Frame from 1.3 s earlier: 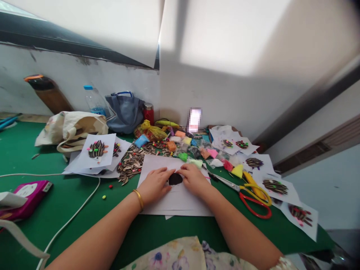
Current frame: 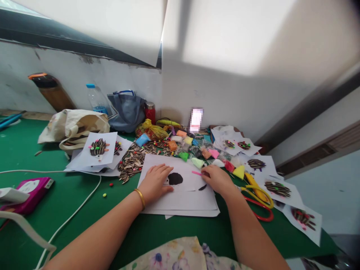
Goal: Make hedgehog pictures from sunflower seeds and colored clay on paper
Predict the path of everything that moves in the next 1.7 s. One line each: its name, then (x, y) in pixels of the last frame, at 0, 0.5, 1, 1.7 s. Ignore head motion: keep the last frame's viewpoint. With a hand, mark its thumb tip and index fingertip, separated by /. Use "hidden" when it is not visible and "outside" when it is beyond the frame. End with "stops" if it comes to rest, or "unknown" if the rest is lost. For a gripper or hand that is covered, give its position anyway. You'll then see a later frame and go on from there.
pink plastic clay tool: (198, 174) (195, 166) (178, 172) (184, 172)
left hand: (172, 188)/(174, 170) (172, 189)/(180, 178) stops
right hand: (203, 174)/(203, 174) (200, 169)/(199, 169) (187, 174)/(183, 173) (188, 175)/(184, 175)

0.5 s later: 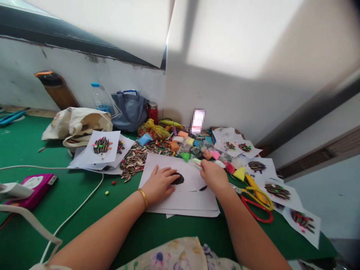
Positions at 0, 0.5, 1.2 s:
pink plastic clay tool: (198, 166) (182, 171) (187, 171)
right hand: (201, 169)/(200, 169) (188, 174)/(184, 173) (189, 175)/(185, 174)

